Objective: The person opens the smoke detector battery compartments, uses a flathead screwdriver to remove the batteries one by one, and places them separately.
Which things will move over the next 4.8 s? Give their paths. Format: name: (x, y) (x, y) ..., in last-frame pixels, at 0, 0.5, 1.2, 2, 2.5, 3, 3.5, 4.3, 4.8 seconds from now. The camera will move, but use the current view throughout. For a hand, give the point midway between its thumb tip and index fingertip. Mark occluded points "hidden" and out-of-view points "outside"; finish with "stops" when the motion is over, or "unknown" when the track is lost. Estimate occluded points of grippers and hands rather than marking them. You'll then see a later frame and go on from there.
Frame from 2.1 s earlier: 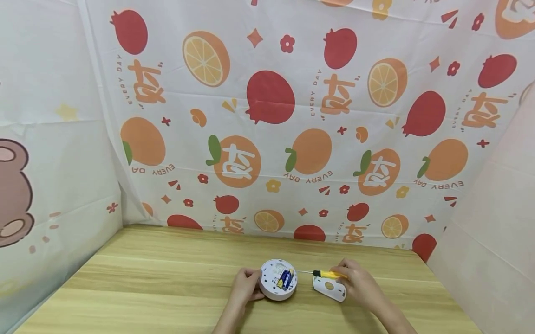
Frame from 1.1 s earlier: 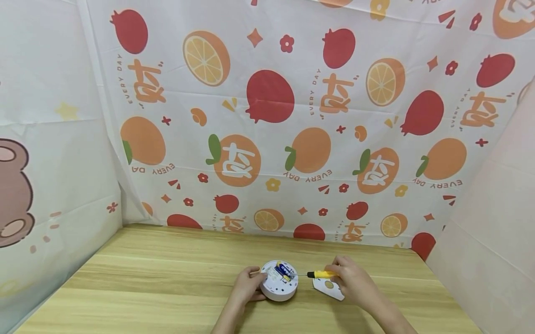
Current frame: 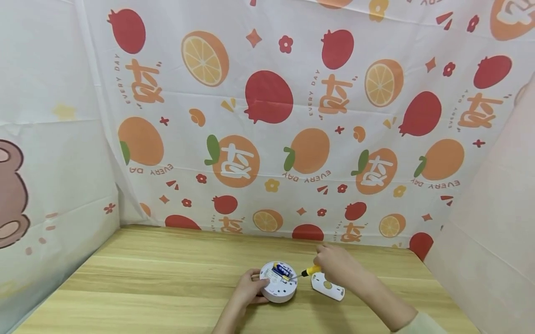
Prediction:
yellow-handled screwdriver: (310, 271) (303, 267) (303, 272) (312, 282) (315, 290) (316, 293) (316, 294) (316, 290) (315, 288)
right hand: (309, 270) (297, 263) (299, 269) (314, 288) (312, 296) (311, 300) (310, 301) (308, 298) (307, 297)

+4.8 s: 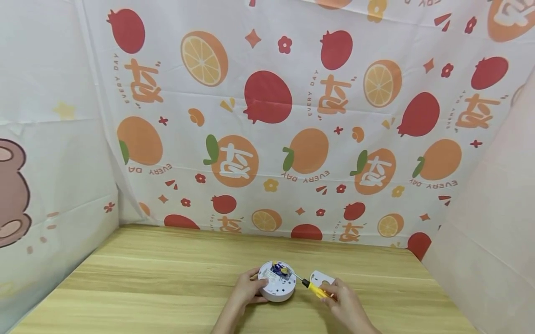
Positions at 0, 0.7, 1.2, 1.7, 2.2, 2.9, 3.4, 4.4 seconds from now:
yellow-handled screwdriver: (313, 288) (319, 291) (330, 281) (342, 272) (350, 268) (357, 266) (360, 267) (360, 270)
blue and yellow battery: (283, 267) (284, 268) (287, 273) (286, 278) (285, 281) stops
right hand: (306, 296) (313, 299) (324, 291) (335, 281) (344, 276) (351, 274) (354, 275) (354, 278)

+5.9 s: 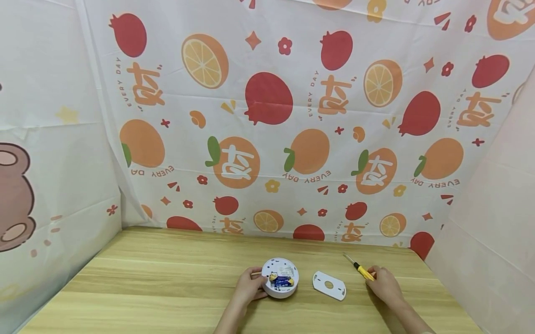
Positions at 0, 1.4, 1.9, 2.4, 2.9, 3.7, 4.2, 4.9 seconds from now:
blue and yellow battery: (283, 283) (283, 283) (283, 283) (283, 283) (284, 284) (284, 282) (287, 279) (296, 274)
right hand: (356, 280) (308, 272) (291, 279) (278, 284) (275, 288) (274, 286) (278, 284) (286, 277)

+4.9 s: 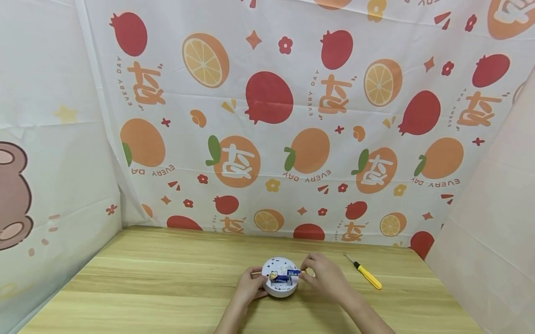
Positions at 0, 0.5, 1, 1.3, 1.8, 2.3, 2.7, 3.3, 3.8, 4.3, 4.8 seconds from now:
blue and yellow battery: (296, 273) (307, 270) (321, 271) (330, 269) (344, 269) (353, 271) (358, 270) (364, 272) (372, 276) (373, 284) (372, 291)
right hand: (286, 276) (297, 274) (312, 275) (320, 274) (335, 274) (344, 275) (350, 277) (355, 279) (363, 283) (365, 291) (363, 297)

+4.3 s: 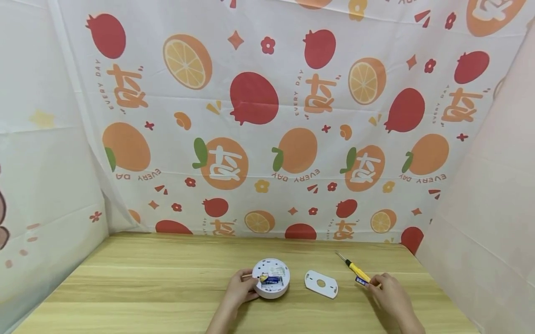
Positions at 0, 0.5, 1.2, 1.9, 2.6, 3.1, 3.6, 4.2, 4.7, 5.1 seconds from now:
blue and yellow battery: (363, 282) (363, 289) stops
right hand: (356, 289) (354, 295) (355, 298) (353, 298) (348, 281) (326, 270) (297, 273) (276, 283) (269, 283) (263, 283)

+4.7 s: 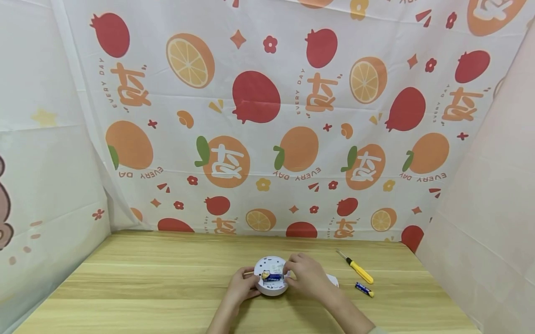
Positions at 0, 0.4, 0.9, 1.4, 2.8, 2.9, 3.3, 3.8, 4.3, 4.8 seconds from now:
blue and yellow battery: (273, 276) (273, 276) (272, 275) (273, 273) (278, 268) (280, 267) (287, 265) (300, 264) (311, 266) (320, 268)
right hand: (271, 280) (265, 280) (260, 279) (261, 276) (268, 272) (269, 272) (277, 270) (289, 269) (301, 272) (310, 275)

